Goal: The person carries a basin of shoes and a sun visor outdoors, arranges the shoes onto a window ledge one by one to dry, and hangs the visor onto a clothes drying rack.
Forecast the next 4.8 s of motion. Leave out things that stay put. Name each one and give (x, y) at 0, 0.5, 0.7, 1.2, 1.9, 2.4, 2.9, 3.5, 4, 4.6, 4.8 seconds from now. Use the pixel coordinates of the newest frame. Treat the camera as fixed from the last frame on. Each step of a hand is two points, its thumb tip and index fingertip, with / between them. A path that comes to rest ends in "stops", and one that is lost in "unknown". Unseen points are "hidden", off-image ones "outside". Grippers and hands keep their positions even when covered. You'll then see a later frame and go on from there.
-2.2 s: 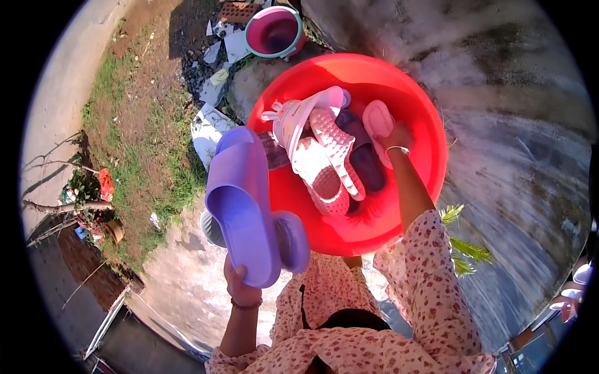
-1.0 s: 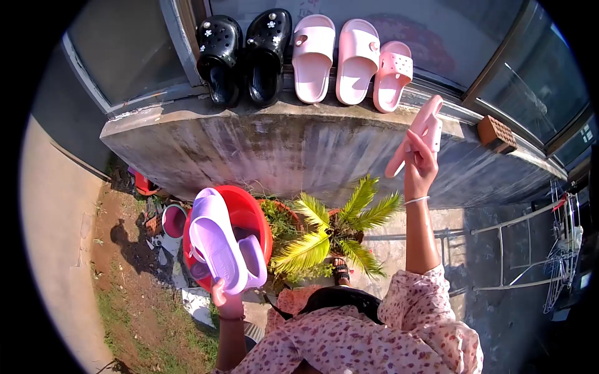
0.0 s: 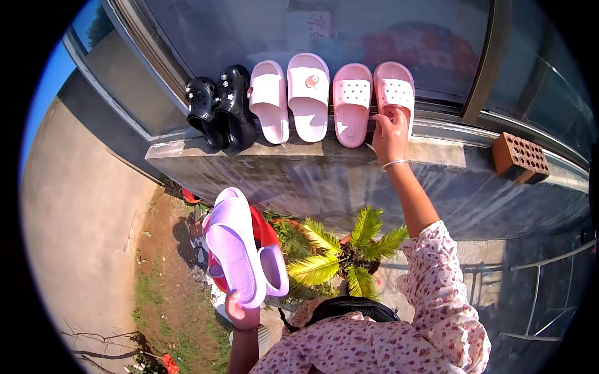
large purple slide: (234, 247) (374, 172) (438, 173) (447, 102) (441, 101) (439, 99) (439, 105) stops
large purple slide: (272, 270) (407, 224) (454, 221) (496, 124) (485, 110) (485, 111) (481, 115) stops
pink bubble-textured slipper: (236, 263) (236, 263) (236, 263) (236, 263) (236, 263) (236, 263) (236, 263) (236, 263) (235, 264) (236, 269) (284, 305)
pink bubble-textured slipper: (240, 251) (240, 251) (240, 251) (240, 251) (240, 251) (240, 251) (240, 251) (240, 251) (237, 251) (258, 269) (314, 309)
left hand: (233, 292)/(236, 275) (360, 242)/(367, 216) (409, 231)/(418, 212) (428, 149)/(426, 139) (429, 142)/(420, 142) (426, 139)/(416, 140) (306, 277)/(303, 273) (232, 273)/(231, 270) (242, 263)/(242, 256) (249, 299)/(247, 287) (298, 337)/(303, 328)
right hand: (382, 123)/(378, 116) (369, 265)/(383, 235) (409, 237)/(424, 223) (498, 147)/(503, 139) (492, 130)/(491, 124) (489, 132)/(493, 127) (438, 201)/(442, 197) (264, 274)/(265, 272) (261, 284)/(263, 281) (277, 292)/(288, 286) (322, 320)/(328, 314)

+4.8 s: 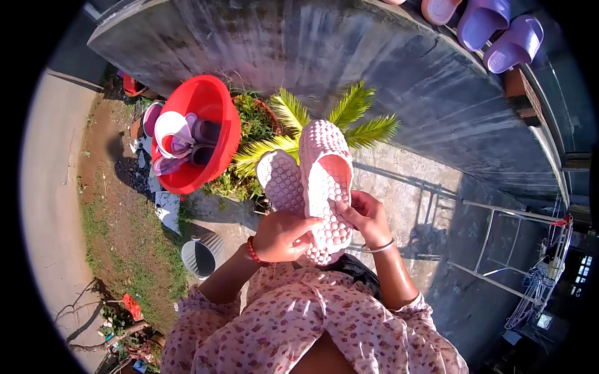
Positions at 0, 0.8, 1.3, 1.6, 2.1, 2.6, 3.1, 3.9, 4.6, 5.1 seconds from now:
red plastic basin: (196, 135) (196, 135) (196, 135) (196, 135) (196, 135) (196, 135) (196, 135) (194, 135) (200, 137) (292, 200)
pink bubble-textured slipper: (283, 185) (499, 142) (566, 90) (560, 74) (556, 66) (547, 76) stops
pink bubble-textured slipper: (327, 190) (544, 192) (574, 118) (561, 95) (557, 88) (560, 88) (554, 96) stops
left hand: (307, 237)/(323, 219) (499, 146)/(499, 141) (570, 102)/(567, 93) (566, 86)/(563, 76) (563, 86)/(561, 76) (482, 143)/(484, 136) (359, 252)/(360, 247) (274, 327)/(273, 325) (210, 315)/(213, 309) (247, 253)/(246, 243)
right hand: (344, 204)/(343, 197) (531, 212)/(535, 208) (567, 132)/(567, 128) (558, 113)/(558, 109) (556, 106)/(555, 103) (558, 109)/(557, 106) (539, 132)/(533, 128) (205, 159)/(217, 160) (209, 151)/(216, 148) (336, 263)/(339, 255)

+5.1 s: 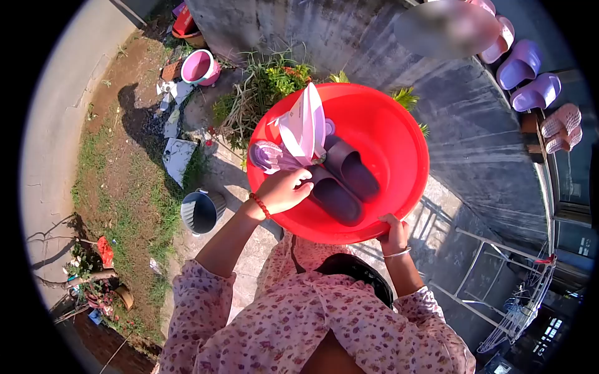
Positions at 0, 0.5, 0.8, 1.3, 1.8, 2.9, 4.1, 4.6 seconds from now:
red plastic basin: (338, 163) (403, 231) (427, 245) (456, 250) (478, 252) (485, 248) (481, 246) (478, 249)
dark gray slide: (334, 194) (384, 257) (424, 272) (497, 262) (551, 212) (562, 184) (560, 178) (560, 178)
dark gray slide: (351, 168) (351, 168) (351, 168) (351, 168) (351, 168) (351, 168) (351, 168) (469, 259)
left hand: (309, 185)/(307, 177) (382, 228)/(376, 222) (420, 253)/(419, 249) (499, 245)/(509, 241) (554, 203)/(562, 209) (566, 186)/(573, 184) (536, 231)/(540, 228) (485, 255)/(485, 241)
right hand: (383, 216)/(384, 212) (425, 289)/(426, 286) (448, 297)/(446, 298) (469, 289)/(467, 290) (486, 284)/(483, 284) (499, 276)/(496, 277) (496, 277)/(495, 277) (496, 281)/(495, 282)

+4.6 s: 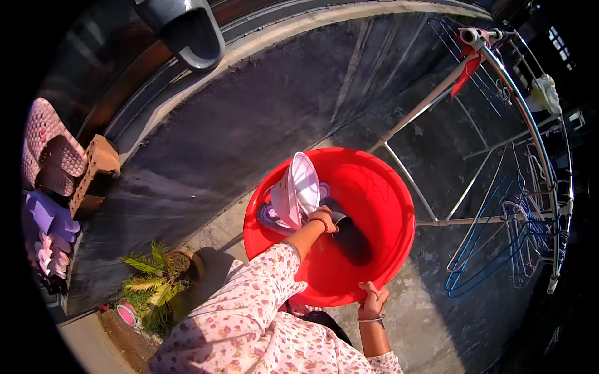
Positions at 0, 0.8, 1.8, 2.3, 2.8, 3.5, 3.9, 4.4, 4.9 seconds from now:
red plastic basin: (329, 226) (325, 226) (318, 224) (311, 230) (306, 230) (318, 229) (333, 220) stops
dark gray slide: (347, 236) (154, 111) (102, 99) (99, 91) stops
child's purple rainbow slide: (274, 218) (274, 218) (274, 218) (276, 219) (269, 221) (265, 194) (256, 43) (240, 0) (238, 5)
left hand: (339, 230)/(324, 209) (115, 186)/(73, 136) (88, 134)/(66, 111) (290, 208)/(280, 212) (272, 255)/(279, 243) (259, 188)/(264, 180) outside outside outside
right hand: (364, 283)/(365, 288) (363, 266)/(362, 265) (358, 263)/(357, 263) (353, 276)/(355, 278) (347, 278)/(347, 280) (358, 282)/(356, 282) (371, 271)/(366, 273) (376, 269)/(374, 270) (373, 267)/(369, 269)

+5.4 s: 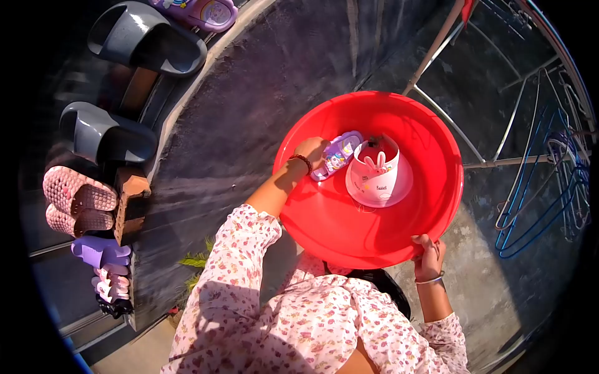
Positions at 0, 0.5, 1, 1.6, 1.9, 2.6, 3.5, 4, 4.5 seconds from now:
red plastic basin: (369, 180) (361, 182) (367, 161) (379, 136) (385, 133) (383, 143) (404, 177) (434, 220) (438, 246)
child's purple unicorn slide: (337, 155) (323, 169) (313, 18) outside outside outside stops
pink bunny sun visor: (378, 173) (378, 173) (378, 173) (378, 173) (378, 173) (392, 137) (461, 168) (520, 251) (539, 280)
left hand: (323, 154)/(326, 145) (326, 168)/(326, 166) (304, 50)/(303, 43) outside outside (369, 125)/(359, 123) (424, 154)/(421, 149) (462, 198)/(470, 193) (492, 234)/(496, 223)
right hand: (422, 236)/(417, 237) (419, 237)/(413, 237) (423, 213)/(422, 213) (427, 191)/(423, 192) (429, 191)/(426, 193) (425, 206)/(420, 206) (421, 229)/(418, 229) (433, 258)/(431, 261) (434, 278)/(429, 286)

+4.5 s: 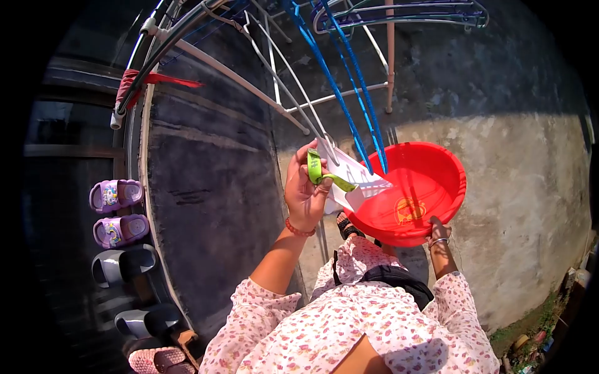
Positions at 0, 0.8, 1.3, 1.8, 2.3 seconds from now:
pink bunny sun visor: (348, 180) (353, 160) (320, 195) (331, 174) (323, 142)
white clothes hanger: (285, 84) (290, 105) (263, 117) (249, 125) (261, 102)
left hand: (334, 179)/(326, 168) (333, 168)/(328, 151) (296, 175)/(294, 178) (274, 182)/(271, 171) (291, 161)/(285, 150)
right hand: (431, 218)/(437, 226) (437, 214)/(438, 220) (434, 215)/(436, 217) (424, 202)/(425, 209) (431, 206)/(432, 211)

